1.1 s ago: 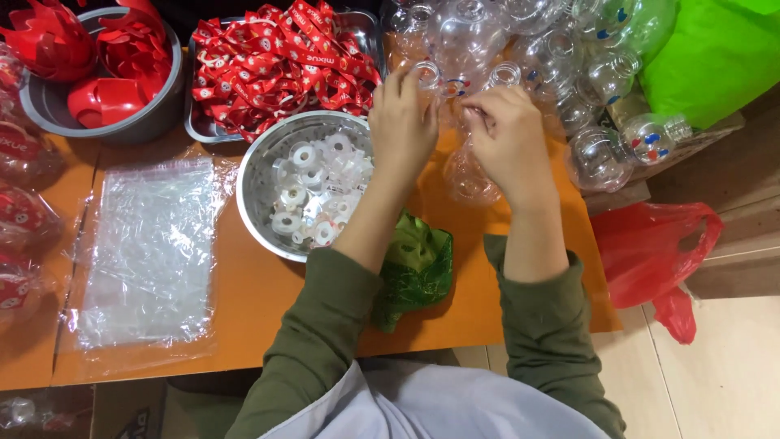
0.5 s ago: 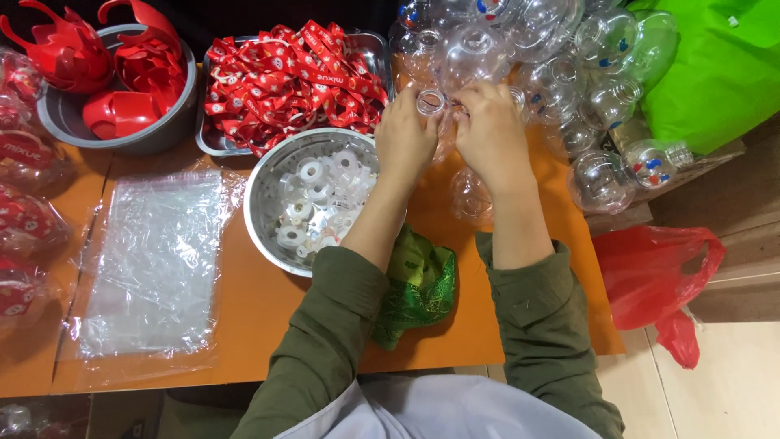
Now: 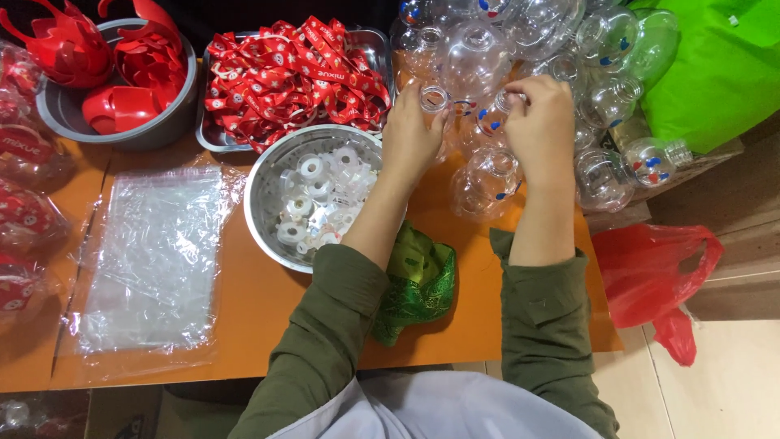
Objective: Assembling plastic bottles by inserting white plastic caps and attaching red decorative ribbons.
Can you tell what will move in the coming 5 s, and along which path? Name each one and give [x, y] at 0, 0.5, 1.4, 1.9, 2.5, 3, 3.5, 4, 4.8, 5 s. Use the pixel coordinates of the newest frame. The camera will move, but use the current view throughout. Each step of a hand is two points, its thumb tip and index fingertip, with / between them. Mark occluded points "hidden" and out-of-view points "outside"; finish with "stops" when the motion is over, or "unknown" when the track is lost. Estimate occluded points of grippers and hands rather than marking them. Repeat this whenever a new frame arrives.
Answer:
clear snowman-shaped plastic bottle: [484, 184] [484, 184] [485, 189] [480, 181] [466, 180] [460, 182] [464, 178] [507, 125] [507, 136] [507, 136]
clear snowman-shaped plastic bottle: [492, 122] [496, 122] [504, 127] [501, 125] [508, 139] [510, 146] [532, 188] [522, 198] [491, 199] [453, 214]
left hand: [445, 110]/[419, 83] [471, 117]/[467, 104] [520, 165]/[499, 132] [500, 166]/[487, 138] [489, 163]/[475, 136] [484, 154]/[462, 135] [489, 152]/[464, 129] [509, 129]/[515, 97] [500, 159]/[494, 149] [470, 247]/[453, 155]
right hand: [515, 98]/[505, 88] [503, 117]/[501, 100] [511, 116]/[516, 111] [502, 123]/[518, 119] [520, 135]/[527, 128] [513, 141]/[522, 131] [538, 174]/[548, 170] [529, 174]/[531, 167] [491, 170]/[505, 168] [452, 187]/[474, 178]

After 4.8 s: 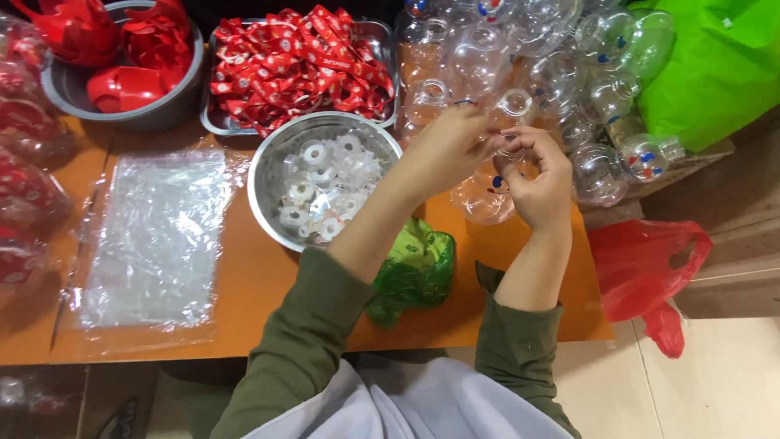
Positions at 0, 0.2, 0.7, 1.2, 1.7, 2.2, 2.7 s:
clear snowman-shaped plastic bottle: [492, 183] [456, 194] [336, 227] [315, 244] [299, 243] [313, 244] [313, 247]
green cloth: [413, 268] [413, 268] [405, 269] [407, 276] [371, 251] [391, 253] [387, 255]
left hand: [502, 145]/[497, 136] [471, 227]/[458, 137] [338, 241]/[303, 188] [298, 255]/[296, 201] [305, 245]/[273, 209] [336, 257]/[283, 214] [340, 263]/[285, 217]
right hand: [493, 155]/[507, 153] [456, 167]/[477, 158] [399, 258]/[445, 223] [403, 277]/[405, 259] [352, 273]/[347, 248] [346, 275]/[352, 275] [333, 273]/[340, 277]

